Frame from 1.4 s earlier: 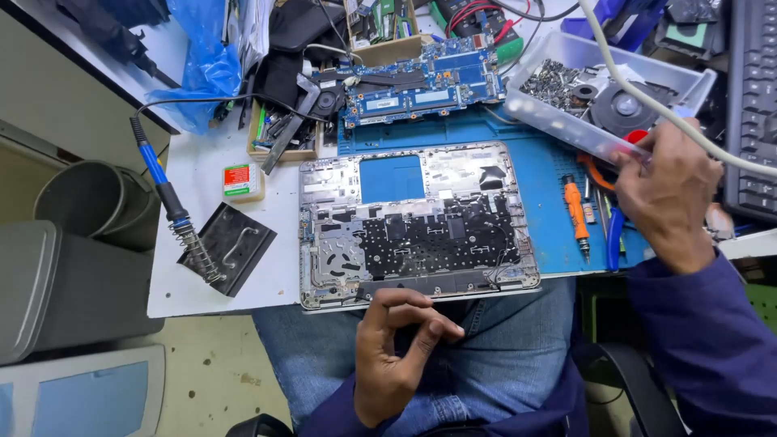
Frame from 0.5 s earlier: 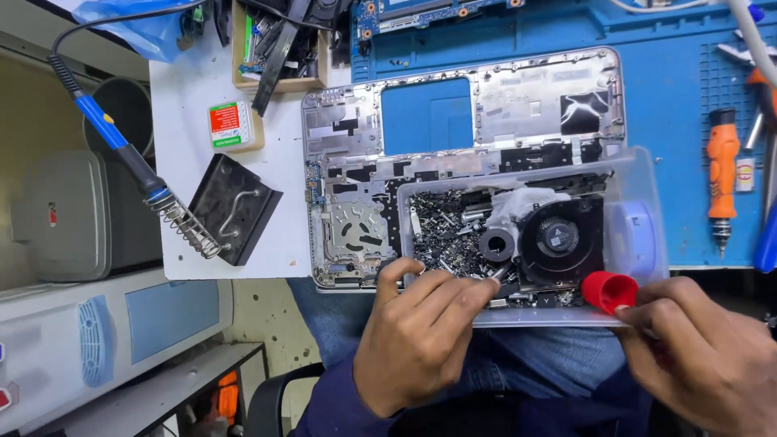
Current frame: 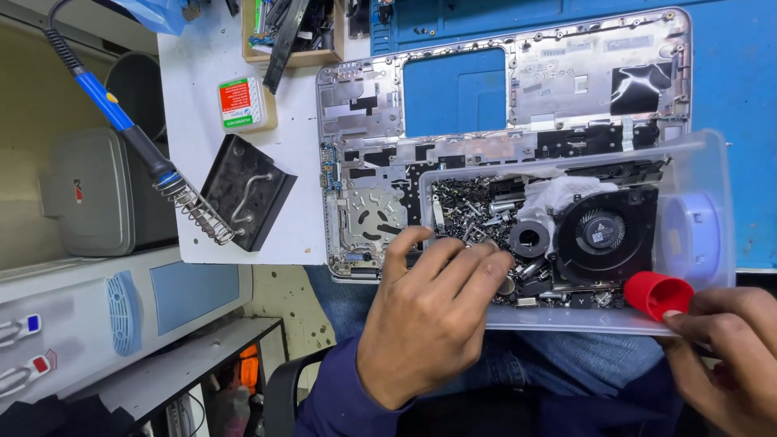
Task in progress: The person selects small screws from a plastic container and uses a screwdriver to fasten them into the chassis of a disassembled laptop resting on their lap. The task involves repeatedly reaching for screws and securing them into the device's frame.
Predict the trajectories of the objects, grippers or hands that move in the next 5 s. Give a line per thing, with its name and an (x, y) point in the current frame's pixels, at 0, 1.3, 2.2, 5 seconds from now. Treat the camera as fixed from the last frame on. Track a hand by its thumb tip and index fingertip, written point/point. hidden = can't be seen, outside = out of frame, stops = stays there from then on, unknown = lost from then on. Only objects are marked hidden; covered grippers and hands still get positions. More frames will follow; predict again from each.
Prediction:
clear plastic container of screws and parts: (577, 237) (589, 240) (593, 257) (585, 252)
left hand: (490, 275)/(503, 263) (461, 234)/(492, 236) (446, 263)/(497, 255) (464, 262)/(481, 275)
right hand: (661, 331)/(678, 319) (676, 339)/(688, 317) (692, 346)/(698, 345) (685, 333)/(693, 321)

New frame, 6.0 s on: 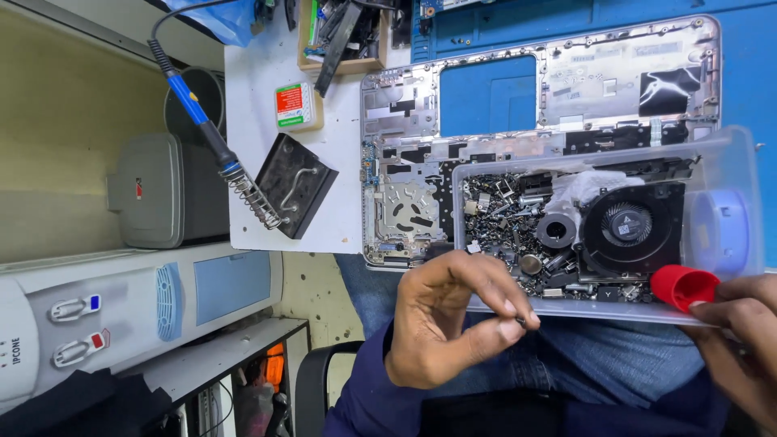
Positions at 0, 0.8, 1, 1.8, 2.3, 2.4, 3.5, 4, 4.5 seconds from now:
clear plastic container of screws and parts: (605, 231) (601, 226) (601, 227) outside outside outside outside stops
small screw: (522, 323) (529, 332) (535, 339) hidden hidden hidden hidden hidden (716, 264)
left hand: (520, 324)/(501, 312) (539, 345)/(515, 323) (545, 351)/(525, 326) outside outside (628, 400)/(620, 413) (700, 259)/(727, 262) (693, 264)/(714, 271) (703, 293)/(700, 270)
right hand: (683, 327)/(703, 312) (677, 320)/(700, 310) (680, 317)/(700, 308) outside outside outside outside outside outside

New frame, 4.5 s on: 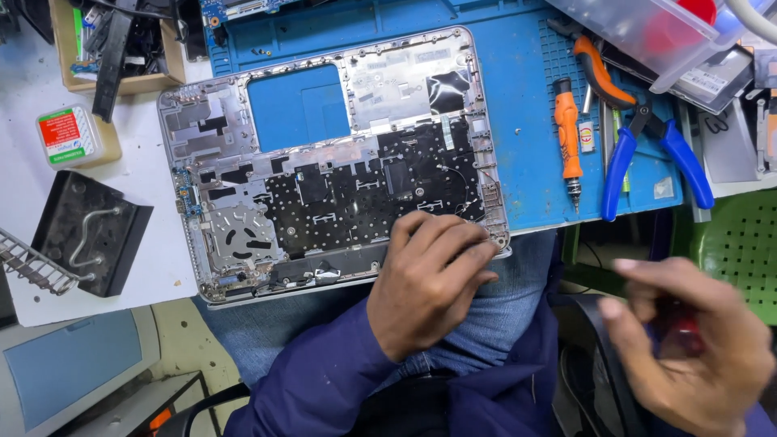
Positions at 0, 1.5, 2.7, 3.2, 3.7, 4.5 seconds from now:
red-handled screwdriver: (680, 334) (688, 283) (692, 277) (684, 273) (697, 272) (638, 297)
small screw: (500, 242) (496, 245) (500, 260) (497, 259) (499, 255) (501, 305)
left hand: (496, 268)/(490, 250) (456, 258)/(515, 240) (484, 261)/(496, 251) (486, 263)/(491, 256) (489, 265)/(491, 256) (490, 274)/(494, 261)
right hand: (605, 301)/(634, 263) (758, 267)/(762, 304) outside/(723, 262) (705, 278)/(663, 227) (694, 307)/(715, 202) (602, 314)/(682, 198)

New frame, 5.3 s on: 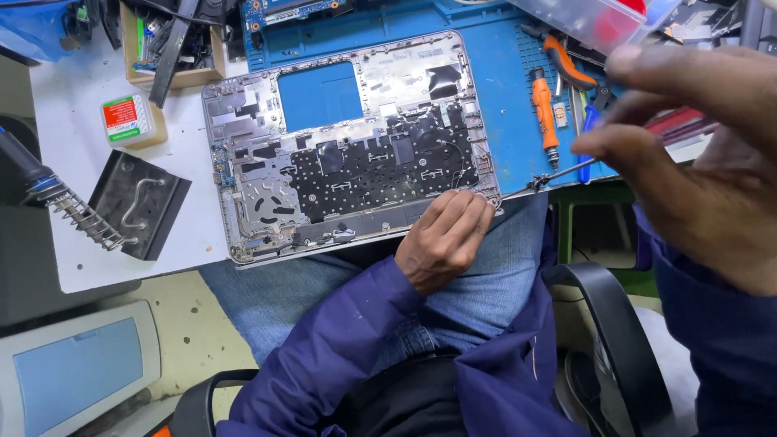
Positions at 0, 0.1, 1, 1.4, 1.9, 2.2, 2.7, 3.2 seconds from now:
clear plastic container of screws and parts: (597, 17) (597, 17) (597, 17) (597, 17) outside (449, 119) (422, 160) (422, 160)
red-handled screwdriver: (613, 153) (611, 154) (663, 198) outside (617, 17) (547, 229) hidden hidden
left hand: (488, 211)/(489, 204) (488, 210)/(489, 203) (468, 226)/(474, 220) (434, 280)/(432, 272) (402, 287)/(397, 285) (375, 271)/(369, 272) (380, 189)/(391, 193) (340, 178)/(352, 180)
right hand: (575, 150)/(622, 51) (589, 183)/(594, 58) (643, 259)/(675, 229) (592, 23)/(654, 3) (591, 21)/(622, 42) (537, 223)/(534, 188) (484, 306)/(486, 269) (467, 325)/(455, 312)

